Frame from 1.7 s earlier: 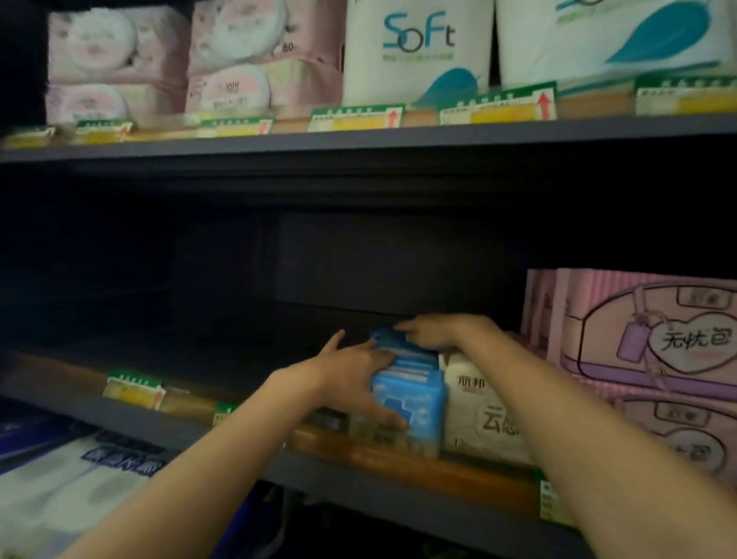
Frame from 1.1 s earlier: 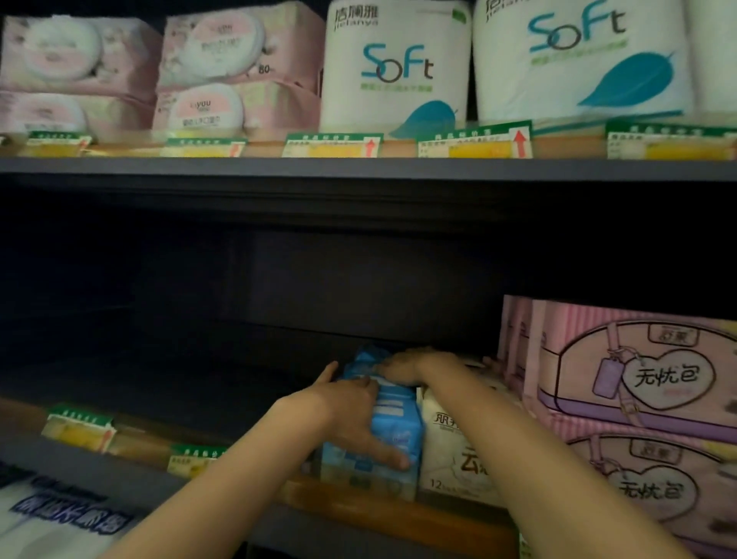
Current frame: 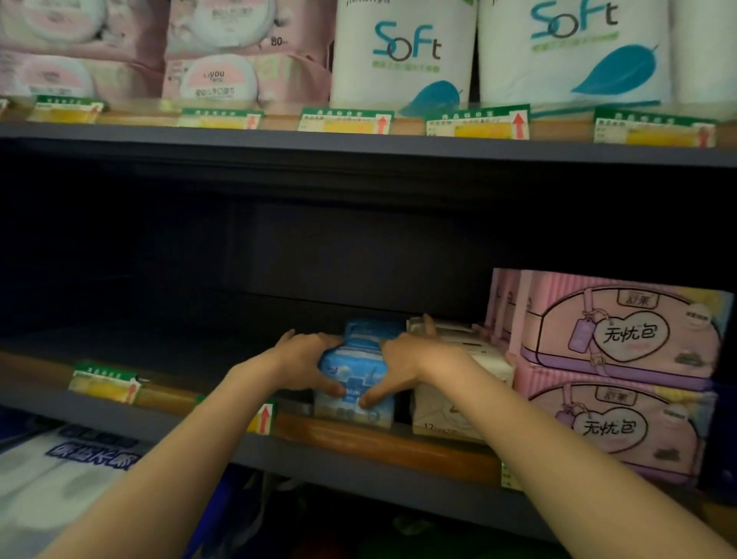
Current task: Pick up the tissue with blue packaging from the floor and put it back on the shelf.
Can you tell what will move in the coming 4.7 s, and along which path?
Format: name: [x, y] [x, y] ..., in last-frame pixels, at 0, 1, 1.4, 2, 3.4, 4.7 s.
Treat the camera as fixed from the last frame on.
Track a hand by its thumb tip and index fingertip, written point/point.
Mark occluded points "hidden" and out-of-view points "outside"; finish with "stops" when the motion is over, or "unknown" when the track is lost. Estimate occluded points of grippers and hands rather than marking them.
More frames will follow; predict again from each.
blue tissue pack: hidden outside outside outside [253, 381] [323, 329]
blue tissue pack: hidden outside outside outside outside [246, 331]
left hand: [348, 388]/[347, 332] outside outside outside outside [240, 316]/[242, 280]
right hand: [357, 403]/[381, 352] outside outside outside [280, 364]/[293, 307] [344, 298]/[336, 291]

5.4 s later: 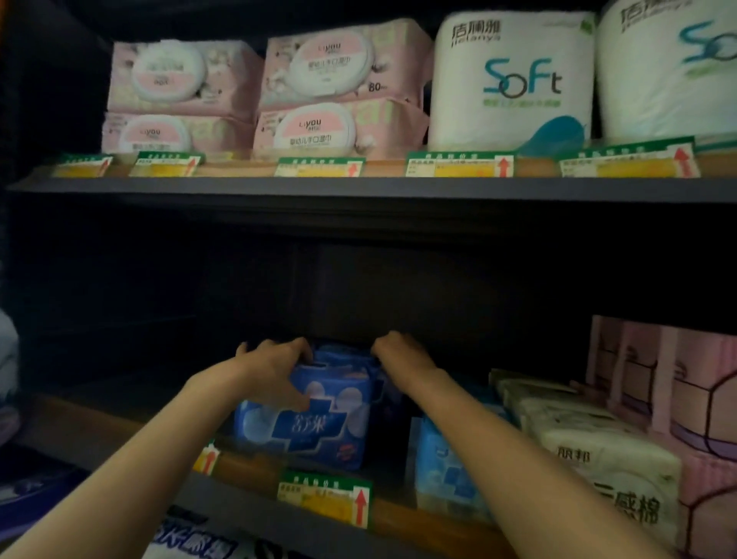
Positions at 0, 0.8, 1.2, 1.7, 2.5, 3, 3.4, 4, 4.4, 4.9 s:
small light blue tissue pack: [453, 473] [453, 473] [464, 466] [459, 469] [476, 482] stops
blue tissue pack: [363, 371] [409, 370] [409, 370] hidden hidden hidden hidden hidden hidden hidden
blue tissue pack: [305, 417] [344, 414] [375, 414] [371, 399] [354, 480] [354, 480] [354, 480] [354, 480] hidden hidden
blue tissue pack: hidden hidden hidden hidden hidden hidden hidden outside [295, 419] [370, 428]
left hand: [309, 393]/[312, 358] [339, 408]/[355, 358] [362, 405]/[380, 354] [390, 399]/[401, 355] outside outside outside outside [233, 425]/[257, 363] [306, 432]/[336, 383]
right hand: [388, 356]/[380, 356] [424, 433]/[433, 385] [433, 475]/[452, 417] [430, 479]/[448, 422] outside unknown

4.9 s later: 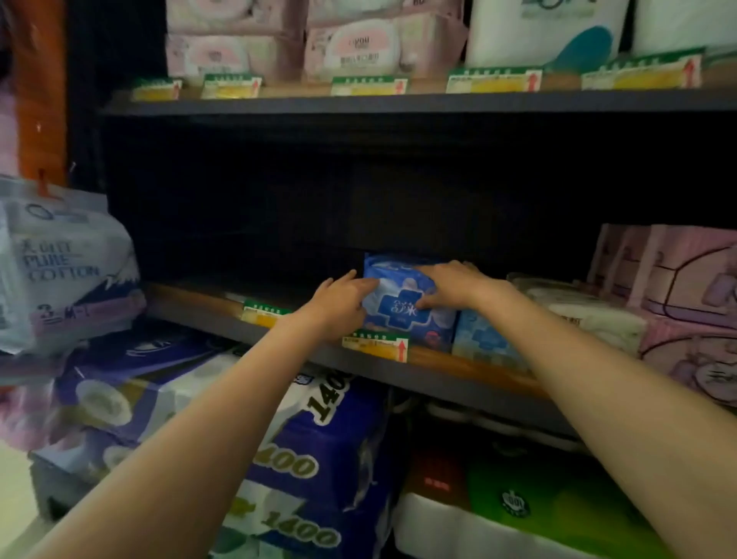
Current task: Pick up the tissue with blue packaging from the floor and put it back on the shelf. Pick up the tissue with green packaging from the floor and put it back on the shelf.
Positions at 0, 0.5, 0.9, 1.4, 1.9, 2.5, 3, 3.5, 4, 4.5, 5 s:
blue tissue pack: [407, 303] [407, 302] [404, 300] [401, 302] [399, 303] [392, 301] [395, 303] hidden hidden hidden [386, 295]
green tissue pack: outside outside outside outside outside outside outside outside outside outside [306, 514]
left hand: [359, 304]/[379, 272] [387, 292]/[393, 254] [388, 293]/[393, 256] [389, 309]/[396, 257] [388, 308]/[397, 261] [387, 304]/[390, 254] [376, 296]/[384, 256] outside outside outside outside/[279, 534]
right hand: [411, 303]/[408, 264] [407, 302]/[401, 260] [403, 298]/[395, 261] [409, 301]/[404, 262] [404, 298]/[403, 258] [397, 295]/[389, 255] [400, 299]/[431, 250] outside outside outside [366, 491]/[391, 424]

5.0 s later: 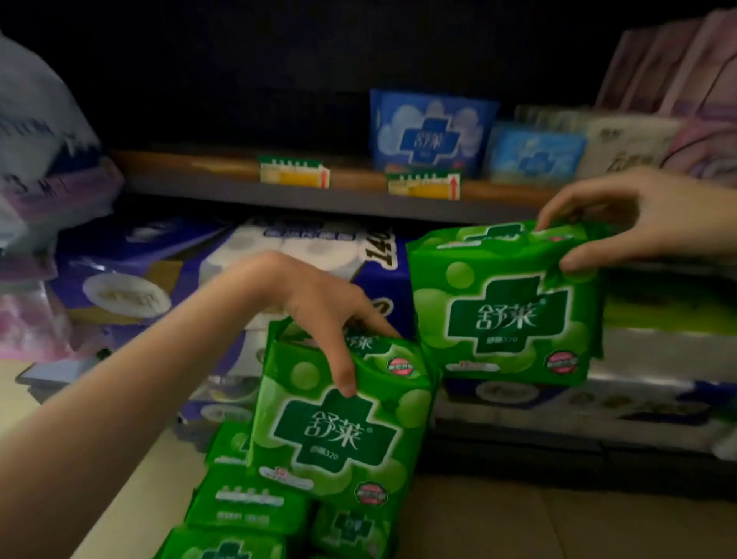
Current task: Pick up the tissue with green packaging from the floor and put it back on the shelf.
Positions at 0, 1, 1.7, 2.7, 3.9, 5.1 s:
green tissue pack: [507, 305] [328, 113] hidden hidden hidden hidden
green tissue pack: [340, 417] [213, 76] [303, 118] [334, 111] hidden hidden
green tissue pack: [363, 445] [363, 445] [363, 445] [363, 445] [363, 445] [430, 511]
green tissue pack: [351, 531] [351, 531] [351, 531] [351, 531] [351, 531] outside
left hand: [348, 389]/[402, 355] [223, 58]/outside [286, 116]/[292, 61] [305, 109]/[309, 63] [328, 543]/[339, 499] outside/[356, 549]
right hand: [582, 267]/[526, 234] [363, 84]/[348, 67] [333, 108]/[315, 57] [355, 112]/[347, 65] [368, 509]/[369, 450] [442, 531]/[446, 482]

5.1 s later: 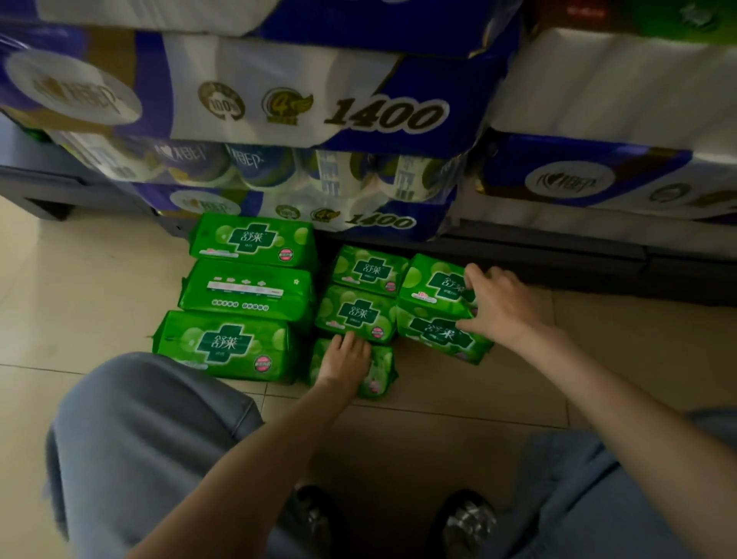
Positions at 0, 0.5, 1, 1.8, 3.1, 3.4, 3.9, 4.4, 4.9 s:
green tissue pack: [443, 305] [586, 201] hidden outside stops
green tissue pack: [354, 367] [370, 251] hidden hidden hidden hidden hidden hidden hidden
left hand: [360, 357]/[362, 333] [367, 247]/[416, 204] unknown
right hand: [455, 323]/[466, 279] [581, 161]/[580, 105] unknown

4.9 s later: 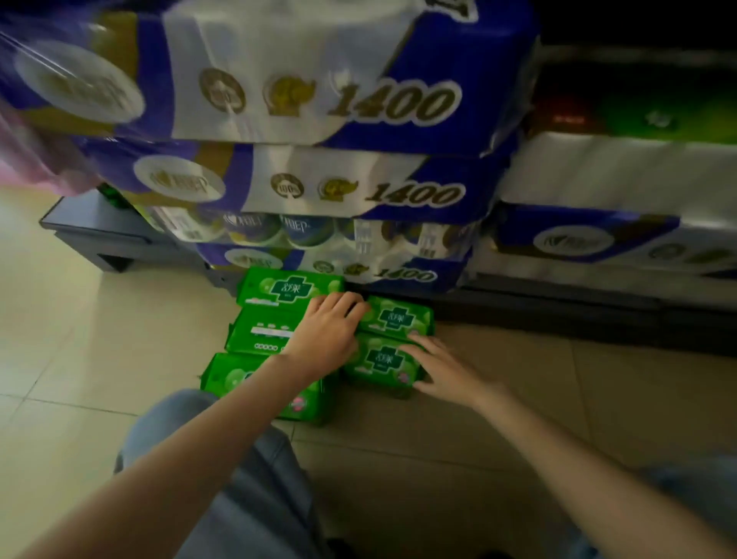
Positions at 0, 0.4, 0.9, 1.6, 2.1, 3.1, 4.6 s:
green tissue pack: [383, 362] [383, 361] [401, 397] [407, 399] [416, 333] hidden outside
green tissue pack: [396, 318] [396, 318] [396, 318] [441, 333] [544, 236] outside hidden
left hand: [346, 348]/[355, 320] [342, 371]/[359, 336] [372, 400]/[383, 359] [383, 418]/[393, 362] [395, 286]/[452, 254] unknown
right hand: [407, 378]/[396, 339] [399, 371]/[383, 344] [409, 349]/[408, 325] [451, 345]/[442, 310] [540, 241]/[519, 170] unknown

